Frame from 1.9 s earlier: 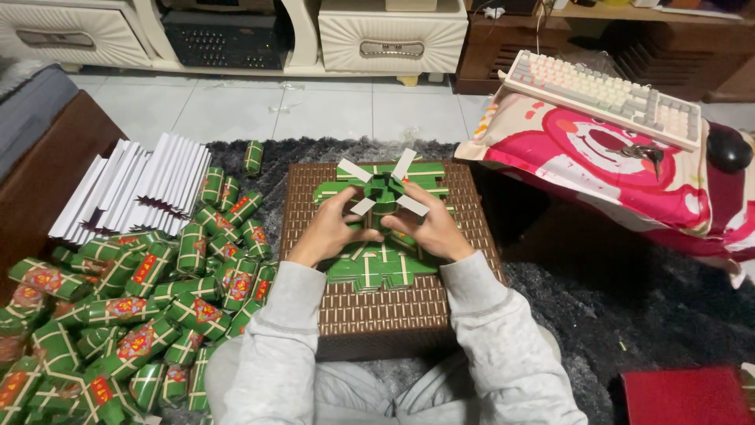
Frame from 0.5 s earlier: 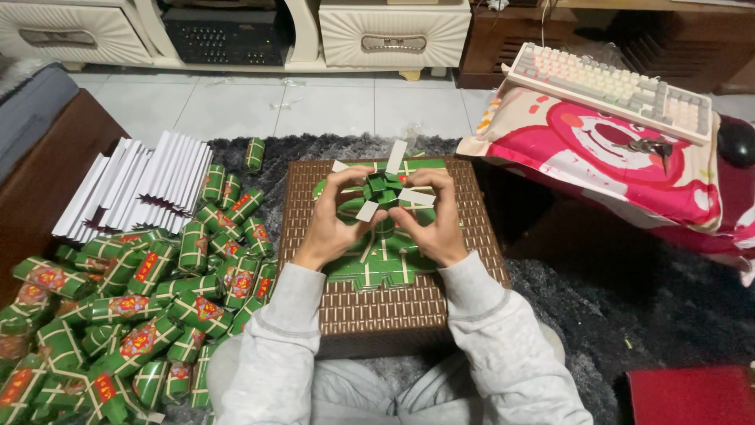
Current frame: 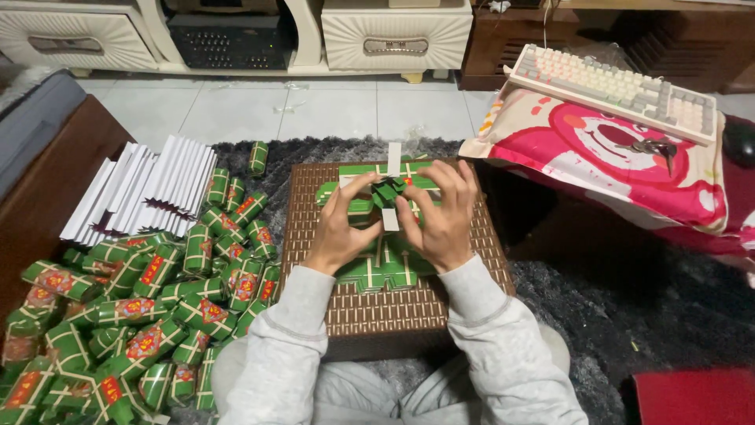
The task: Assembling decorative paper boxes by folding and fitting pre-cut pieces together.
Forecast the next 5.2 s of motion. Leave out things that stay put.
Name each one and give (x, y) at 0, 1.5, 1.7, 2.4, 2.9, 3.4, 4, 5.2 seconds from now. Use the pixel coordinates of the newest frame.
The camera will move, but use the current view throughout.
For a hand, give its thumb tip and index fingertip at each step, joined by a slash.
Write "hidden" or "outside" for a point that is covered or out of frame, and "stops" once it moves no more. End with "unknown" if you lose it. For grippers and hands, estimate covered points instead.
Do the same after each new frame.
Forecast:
left hand: (383, 218)/(373, 173) (386, 217)/(383, 189) (383, 217)/(379, 197) (391, 228)/(392, 194) (392, 231)/(377, 190) (384, 226)/(367, 201) (380, 227)/(379, 190) (393, 214)/(389, 182)
right hand: (397, 199)/(407, 196) (396, 209)/(397, 200) (397, 210)/(398, 203) (397, 214)/(397, 208) (398, 217)/(399, 217) (393, 220)/(395, 223) (394, 214)/(400, 210) (401, 199)/(397, 186)

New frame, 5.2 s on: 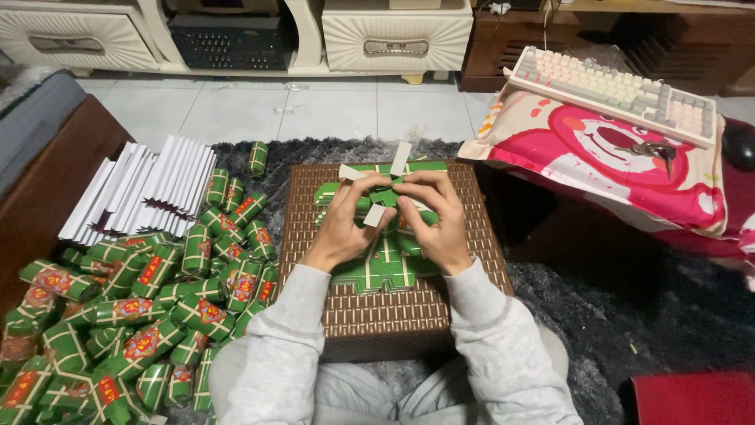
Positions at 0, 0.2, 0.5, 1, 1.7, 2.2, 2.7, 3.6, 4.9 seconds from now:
green cylindrical paper box with end tabs: (386, 198) (386, 197) (386, 197) (380, 192) (384, 195) (382, 192) (385, 180) (379, 178) (376, 179)
left hand: (393, 215)/(389, 183) (390, 214)/(384, 186) (394, 212)/(385, 185) (387, 205)/(380, 187) (374, 184)/(375, 164) (378, 193)/(385, 172) (386, 192)/(387, 182) (379, 188)/(376, 189) (374, 189)/(373, 190)
right hand: (401, 200)/(397, 186) (399, 204)/(420, 169) (408, 195)/(427, 155) (391, 184)/(388, 164) (393, 191)/(391, 175) (395, 195)/(393, 185) (403, 188)/(402, 175) (390, 189)/(394, 193) (385, 197)/(388, 193)

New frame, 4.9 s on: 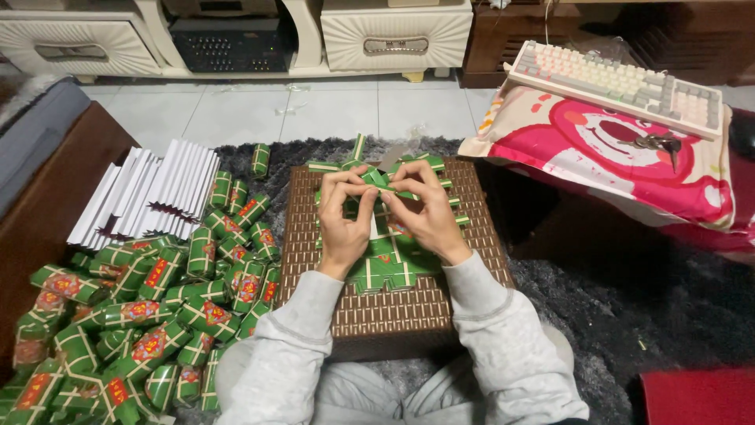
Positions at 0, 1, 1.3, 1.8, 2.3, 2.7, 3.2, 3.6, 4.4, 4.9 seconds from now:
green cylindrical paper box with end tabs: (375, 178) (368, 185) (366, 185) (364, 186) (364, 184) (360, 184) (364, 181) (366, 181) (368, 176) (364, 186)
left hand: (373, 189)/(372, 189) (377, 210)/(377, 194) (377, 209)/(378, 195) (376, 210)/(376, 199) (375, 212)/(371, 197) (373, 207)/(369, 193) (367, 204)/(364, 199) (367, 204)/(365, 195) (367, 197)/(365, 186) (377, 202)/(327, 178)
right hand: (384, 196)/(387, 191) (385, 198)/(386, 201) (385, 199)/(384, 202) (385, 201)/(384, 203) (382, 207)/(382, 205) (380, 203)/(379, 203) (375, 207)/(374, 206) (374, 206)/(375, 204) (385, 194)/(384, 189) (381, 207)/(390, 188)

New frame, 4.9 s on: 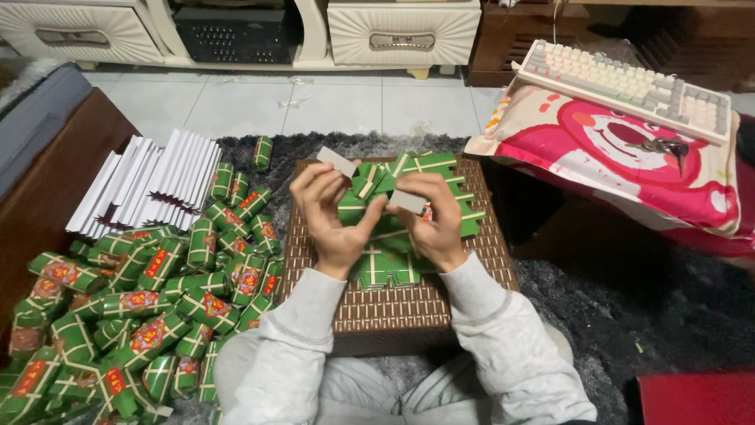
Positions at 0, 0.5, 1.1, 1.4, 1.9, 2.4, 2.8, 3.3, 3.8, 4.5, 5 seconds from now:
green cylindrical paper box with end tabs: (373, 182) (386, 185) (397, 188) (400, 187) (400, 185) (398, 177) (383, 159) (381, 164) (381, 160) (381, 163) (388, 156)
left hand: (384, 199)/(335, 172) (370, 184)/(360, 173) (388, 180)/(386, 172) (391, 177)/(392, 164) (386, 176)/(394, 163) (396, 177)/(393, 168) (396, 178)/(392, 176) (386, 180)/(383, 182) (383, 179)/(383, 180) (379, 175)/(375, 177) (391, 188)/(392, 171)
right hand: (388, 204)/(399, 185) (409, 179)/(411, 173) (416, 175)/(415, 164) (415, 180)/(413, 170) (413, 182)/(407, 175) (412, 179)/(404, 176) (411, 168)/(407, 167) (403, 175)/(403, 176) (402, 177)/(402, 181) (393, 185)/(395, 185) (400, 182)/(403, 179)

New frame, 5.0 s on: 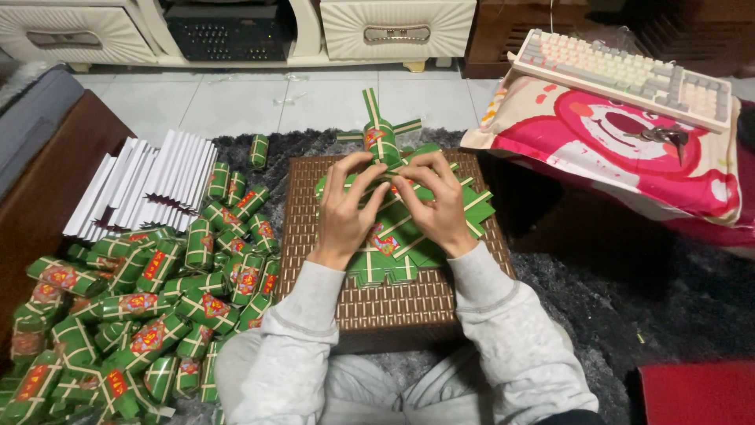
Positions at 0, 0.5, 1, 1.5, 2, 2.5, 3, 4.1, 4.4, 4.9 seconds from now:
green cylindrical paper box with end tabs: (382, 151) (380, 162) (389, 174) (388, 183) (358, 150) (376, 144) (398, 184) (380, 194) stops
left hand: (386, 184)/(386, 167) (380, 176)/(363, 163) (378, 190)/(377, 166) (381, 194)/(378, 180) (312, 162)/(307, 153) (335, 167)/(341, 165) (369, 198)/(365, 156) (378, 205)/(366, 183) (331, 175)/(327, 147) (367, 184)/(364, 169)
right hand: (395, 177)/(397, 175) (378, 195)/(391, 157) (405, 176)/(405, 157) (402, 182)/(398, 166) (438, 158)/(431, 160) (395, 191)/(414, 140) (368, 209)/(397, 192) (401, 206)/(386, 178) (401, 197)/(385, 177) (401, 185)/(394, 169)

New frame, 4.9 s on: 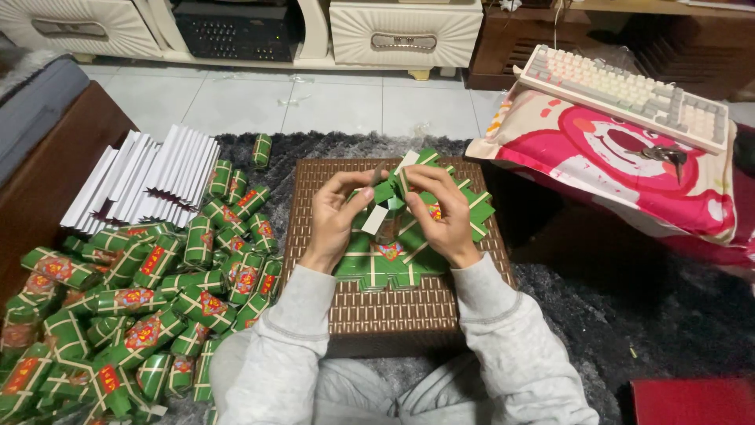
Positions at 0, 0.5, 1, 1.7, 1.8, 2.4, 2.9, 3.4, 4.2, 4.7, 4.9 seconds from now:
green cylindrical paper box with end tabs: (390, 202) (395, 201) (396, 198) (396, 185) (396, 185) (388, 182) (392, 174) stops
left hand: (376, 190)/(373, 175) (389, 201)/(383, 194) (392, 201)/(391, 197) (386, 193)/(388, 186) (391, 195)/(383, 177) (385, 192)/(377, 205) (379, 186)/(379, 196) (375, 188)/(377, 200) (384, 195)/(385, 204) (392, 200)/(389, 208) (393, 199)/(389, 205)
right hand: (410, 193)/(404, 177) (408, 193)/(420, 168) (407, 192)/(407, 183) (403, 193)/(409, 192) (401, 193)/(410, 193) (390, 203)/(397, 204) (393, 198)/(398, 200) (395, 198)/(398, 200) (402, 195)/(402, 195) (407, 194)/(409, 195) (409, 194)/(411, 195)

